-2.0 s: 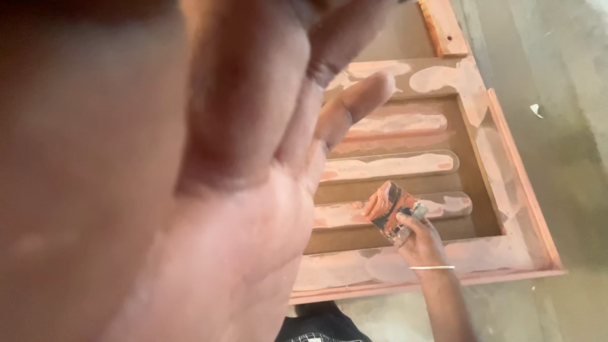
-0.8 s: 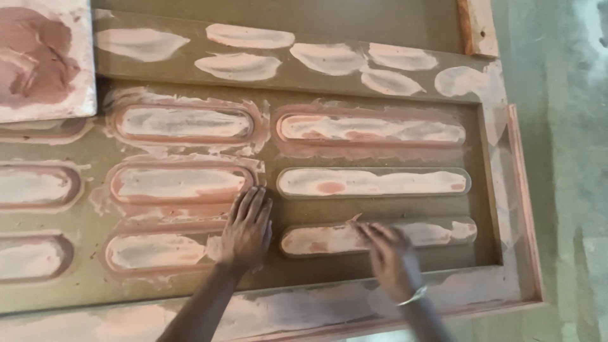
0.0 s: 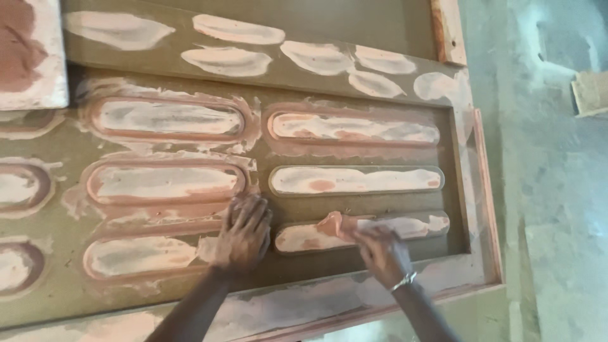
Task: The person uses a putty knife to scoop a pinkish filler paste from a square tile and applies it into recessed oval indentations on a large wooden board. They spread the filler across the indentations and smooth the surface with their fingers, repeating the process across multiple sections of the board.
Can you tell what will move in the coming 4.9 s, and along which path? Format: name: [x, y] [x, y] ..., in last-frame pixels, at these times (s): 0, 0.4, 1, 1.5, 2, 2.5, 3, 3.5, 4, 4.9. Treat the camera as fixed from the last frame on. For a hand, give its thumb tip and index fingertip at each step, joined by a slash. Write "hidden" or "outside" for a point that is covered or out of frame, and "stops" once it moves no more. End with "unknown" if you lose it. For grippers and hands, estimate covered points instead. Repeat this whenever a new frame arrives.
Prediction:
flat metal putty knife: [351, 228] [323, 232] [301, 237] [281, 241] [279, 231] [317, 224] [371, 228] [337, 230] [392, 219] [417, 219]
left hand: [266, 232]/[267, 209] [257, 233]/[262, 216] [252, 239]/[248, 222] [245, 239]/[241, 222] [243, 232]/[240, 219] [246, 233]/[241, 214] [239, 234]/[237, 213] [249, 245]/[241, 214] [260, 243]/[255, 214] [347, 271]/[347, 247]
right hand: [353, 241]/[347, 229] [319, 235]/[310, 227] [292, 239]/[288, 224] [288, 242]/[270, 238] [310, 237]/[301, 237] [332, 229]/[328, 222] [378, 234]/[364, 223] [345, 237]/[335, 227] [394, 232]/[384, 216] [429, 221]/[418, 213]

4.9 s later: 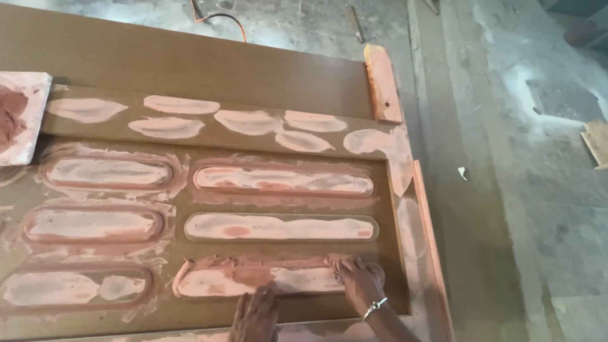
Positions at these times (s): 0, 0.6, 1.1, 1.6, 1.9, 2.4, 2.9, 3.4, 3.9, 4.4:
flat metal putty knife: [339, 265] [369, 262] [366, 269] [388, 272] [384, 266] [408, 283] [236, 267] [179, 267] [187, 313] [182, 302]
left hand: [270, 325]/[275, 298] [304, 315]/[306, 296] [313, 317]/[314, 298] [311, 322]/[316, 294] [314, 314]/[319, 293] [312, 321]/[318, 290] outside/[197, 319] outside/[160, 321] outside/[151, 320] [164, 331]/[161, 319]
right hand: [351, 267]/[341, 259] [369, 264]/[363, 260] [376, 274]/[371, 263] [390, 271]/[389, 266] [393, 264]/[391, 259] [404, 270]/[406, 274] [237, 268]/[241, 257] [181, 269]/[182, 261] [193, 312]/[188, 315] [205, 307]/[199, 308]

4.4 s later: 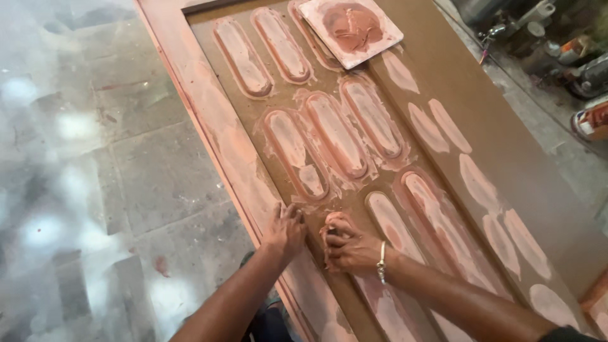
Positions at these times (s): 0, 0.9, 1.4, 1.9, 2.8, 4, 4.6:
flat metal putty knife: [332, 237] [360, 280] [369, 289] [377, 315] [363, 261] outside outside
left hand: [300, 237]/[301, 228] [303, 250]/[309, 236] [325, 303]/[334, 274] outside/[353, 327] outside outside outside
right hand: [340, 259]/[334, 255] [372, 298]/[366, 295] [384, 316]/[381, 313] [398, 334]/[391, 331] [378, 263]/[360, 264] outside outside

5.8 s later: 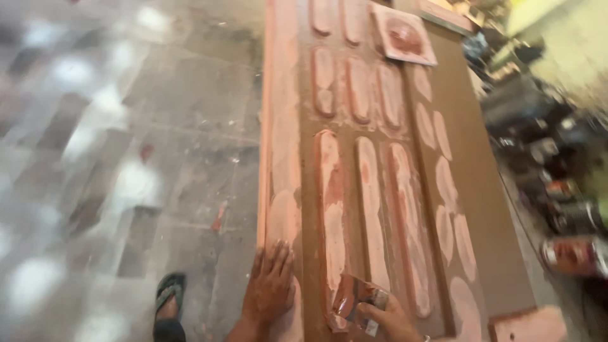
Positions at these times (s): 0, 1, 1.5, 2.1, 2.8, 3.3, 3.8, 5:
flat metal putty knife: [359, 303] [392, 123] [389, 89] [342, 130] [300, 184] [321, 142] [317, 121] [340, 155]
left hand: [289, 284]/[288, 254] [307, 119]/[320, 111] [306, 118]/[308, 117] [327, 121]/[324, 127] [305, 168]/[307, 179] [329, 132]/[327, 143] [329, 117]/[326, 128] [344, 140]/[343, 154]
right hand: [360, 307]/[353, 287] [394, 126]/[396, 126] [381, 94]/[386, 89] [337, 129]/[327, 129] [301, 323]/outside [310, 201]/[321, 228] [329, 125]/[350, 134] [353, 170]/[377, 156]

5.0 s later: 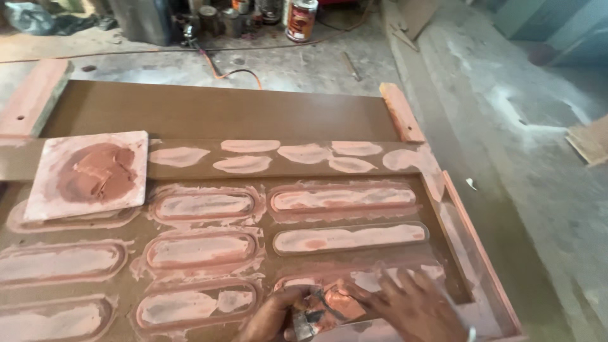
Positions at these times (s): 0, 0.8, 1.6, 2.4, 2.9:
flat metal putty knife: [326, 309] [222, 338] outside outside outside
left hand: [301, 304]/[316, 299] [204, 333]/[214, 311] outside/[210, 340] outside/[400, 319] outside/[417, 317]
right hand: [377, 313]/[349, 281] [291, 300]/[287, 271] [294, 322]/[262, 312] [443, 330]/[417, 326] [454, 333]/[424, 310]

